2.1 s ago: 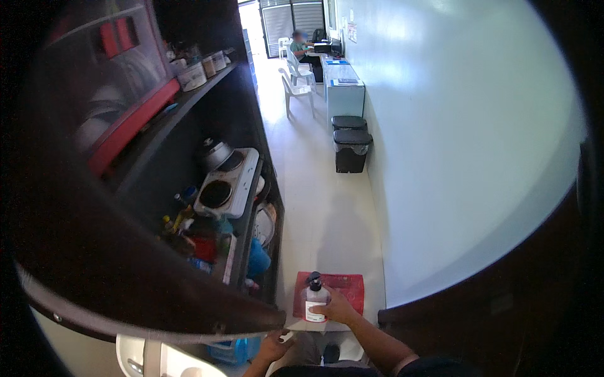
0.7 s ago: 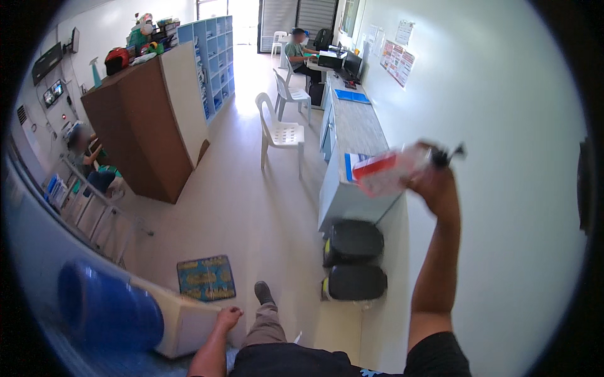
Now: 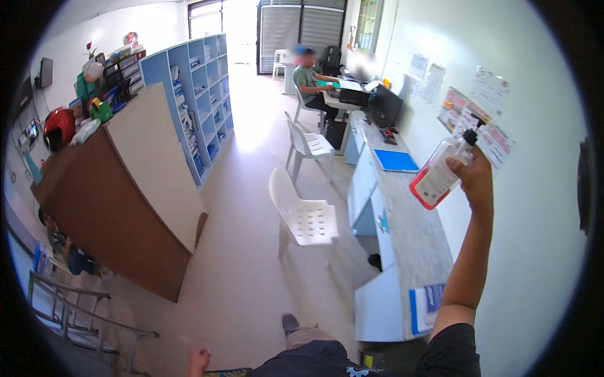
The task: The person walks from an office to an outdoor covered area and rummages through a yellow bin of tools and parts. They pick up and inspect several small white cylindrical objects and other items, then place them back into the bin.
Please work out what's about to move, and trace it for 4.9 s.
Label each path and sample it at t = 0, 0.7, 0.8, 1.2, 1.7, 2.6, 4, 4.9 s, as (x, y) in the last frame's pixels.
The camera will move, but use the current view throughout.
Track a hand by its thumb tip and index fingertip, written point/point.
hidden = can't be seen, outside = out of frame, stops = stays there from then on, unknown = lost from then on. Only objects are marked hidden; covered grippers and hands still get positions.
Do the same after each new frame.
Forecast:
clear pump bottle with red liquid: (442, 173) (315, 118) (305, 131) (267, 126) (285, 137) (276, 80) hidden (251, 60)
left hand: (209, 353)/(209, 355) (190, 237)/(187, 241) (192, 194)/(190, 196) (199, 176)/(197, 180) (223, 132)/(220, 137) (231, 110)/(229, 113) (230, 65)/(229, 66) (229, 63)/(228, 65)
right hand: (449, 156)/(457, 141) (317, 113)/(326, 106) (307, 128)/(316, 123) (266, 125)/(274, 125) (282, 134)/(289, 138) (276, 79)/(279, 79) (260, 70)/(264, 71) (251, 59)/(252, 60)

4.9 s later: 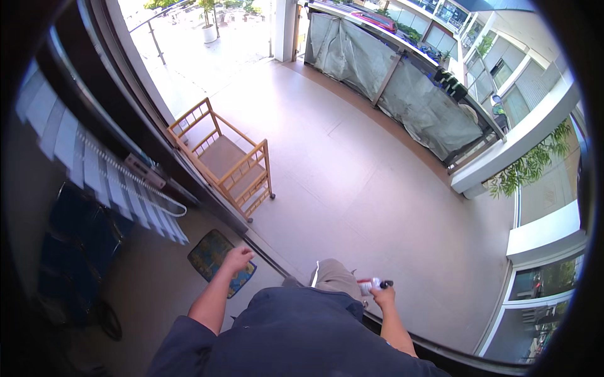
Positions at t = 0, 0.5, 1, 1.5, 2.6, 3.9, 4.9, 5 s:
clear pump bottle with red liquid: (370, 286) (388, 215) (346, 82) (296, 74) (176, 61) (63, 129) (26, 184) (23, 189)
left hand: (248, 269)/(244, 267) (273, 130)/(271, 128) (248, 23)/(249, 18) outside (168, 102)/(170, 106) (99, 141)/(102, 142) (61, 192)/(63, 191) (60, 201)/(62, 199)
right hand: (371, 288)/(378, 285) (376, 220)/(383, 218) (350, 83)/(352, 80) (295, 73)/(298, 72) (174, 62)/(174, 61) (64, 126)/(63, 127) (25, 182)/(25, 181) (23, 187)/(23, 187)

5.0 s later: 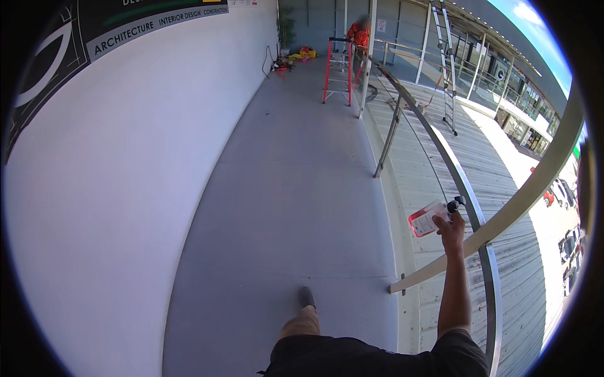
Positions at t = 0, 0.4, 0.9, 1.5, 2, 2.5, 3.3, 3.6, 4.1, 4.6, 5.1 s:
clear pump bottle with red liquid: (430, 219) (437, 108) (395, 57) (371, 41) (367, 42) (370, 44) hidden hidden hidden hidden hidden
white plastic tool container: hidden hidden hidden hidden hidden hidden (335, 60) (342, 72) (337, 65) (330, 52) (317, 41)
claw hammer with black grip: hidden hidden hidden hidden hidden hidden hidden (351, 71) (344, 66) (335, 53) (314, 43)
left hand: (250, 372)/(249, 376) (231, 208)/(228, 209) (268, 220)/(267, 224) (262, 98)/(260, 100) (279, 118)/(278, 121) (271, 70)/(271, 71) (285, 68)/(285, 69) (288, 58)/(287, 59) (294, 62)/(293, 63) (304, 58)/(302, 60) (313, 44)/(313, 46)
right hand: (438, 217)/(443, 210) (443, 102)/(449, 101) (397, 50)/(403, 50) (370, 35)/(377, 35) (365, 38)/(372, 38) (368, 40)/(376, 40) (339, 61)/(343, 64) (342, 75)/(342, 78) (335, 68)/(336, 70) (329, 55)/(331, 56) (319, 45)/(318, 45)

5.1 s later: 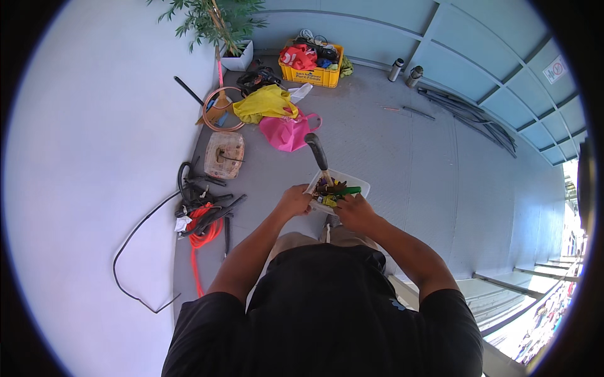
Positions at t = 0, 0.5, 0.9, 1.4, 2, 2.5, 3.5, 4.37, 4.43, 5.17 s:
white plastic tool container: (337, 192) (326, 107) (326, 75) (321, 61) (328, 59) (326, 57) (323, 48) stops
claw hammer with black grip: (321, 162) (322, 96) (338, 56) (361, 56) (352, 74) (352, 75) (351, 76) (342, 73) stops
green-handled screwdriver: (349, 190) (338, 113) (331, 75) (324, 62) (330, 60) (330, 57) (310, 36) (268, 99) (264, 98) hidden
left hand: (311, 196)/(314, 191) (309, 122)/(309, 114) (311, 84)/(310, 82) (309, 67)/(306, 67) (316, 66)/(315, 64) (316, 62)/(314, 62) (310, 34)/(309, 35) (270, 95)/(270, 100) (267, 94)/(264, 102) (302, 90)/(300, 93)
right hand: (342, 219)/(339, 213) (319, 85)/(317, 101) (345, 56)/(339, 58) (357, 58)/(359, 60) (350, 77)/(351, 78) (349, 78)/(350, 80) (348, 78)/(348, 80) (343, 76)/(344, 78) stops

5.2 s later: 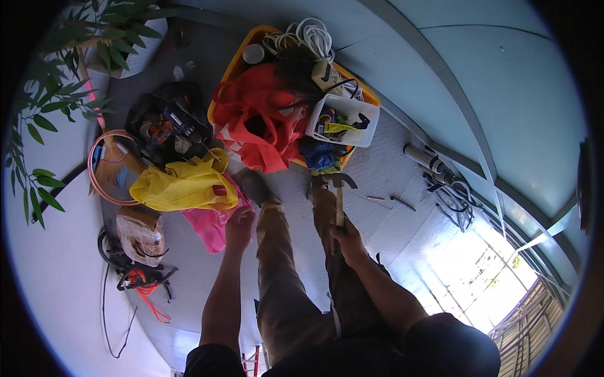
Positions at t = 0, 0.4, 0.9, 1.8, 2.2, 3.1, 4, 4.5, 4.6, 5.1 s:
white plastic tool container: (343, 122) (337, 122) (335, 136) (340, 122) stops
claw hammer with black grip: (339, 209) (367, 165) (358, 185) (337, 226) (167, 147) stops
left hand: (252, 216)/(248, 208) (332, 153)/(341, 143) (329, 163)/(337, 156) (286, 248)/(276, 240) (287, 265)/(277, 261) (281, 264)/(275, 258) (291, 263)/(283, 257) (294, 259)/(284, 254) (296, 257)/(285, 252) (303, 253)/(293, 251)
right hand: (329, 230)/(330, 227) (361, 176)/(360, 170) (335, 158)/(341, 153) (351, 240)/(345, 238) (182, 163)/(181, 149) (186, 125)/(172, 119) (193, 180)/(193, 175) (347, 178)/(343, 177) (359, 144)/(354, 142) (325, 126)/(315, 117)

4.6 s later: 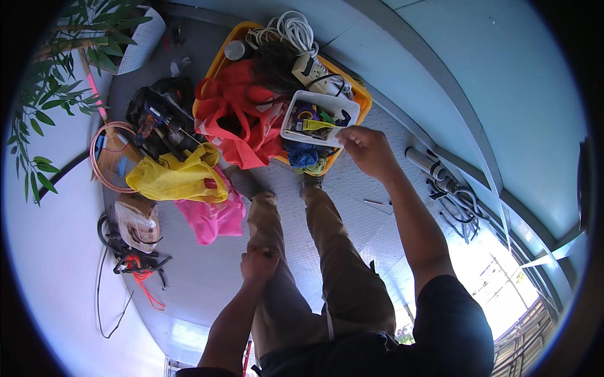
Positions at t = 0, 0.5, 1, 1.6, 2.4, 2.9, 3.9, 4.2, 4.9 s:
purple tape measure: (305, 114) (307, 114) (309, 114) (351, 207) (306, 203) (171, 150) (183, 129) stops
small white cylinder with yellow tip: hidden hidden hidden hidden hidden hidden (389, 115) (384, 111) (371, 103)
right hand: (339, 143)/(335, 141) (310, 124)/(302, 113) (316, 118)/(315, 105) (351, 206)/(342, 194) (305, 202)/(300, 187) (182, 154)/(192, 156) (381, 121)/(378, 119) (310, 135)/(306, 131) (354, 106)/(353, 101)

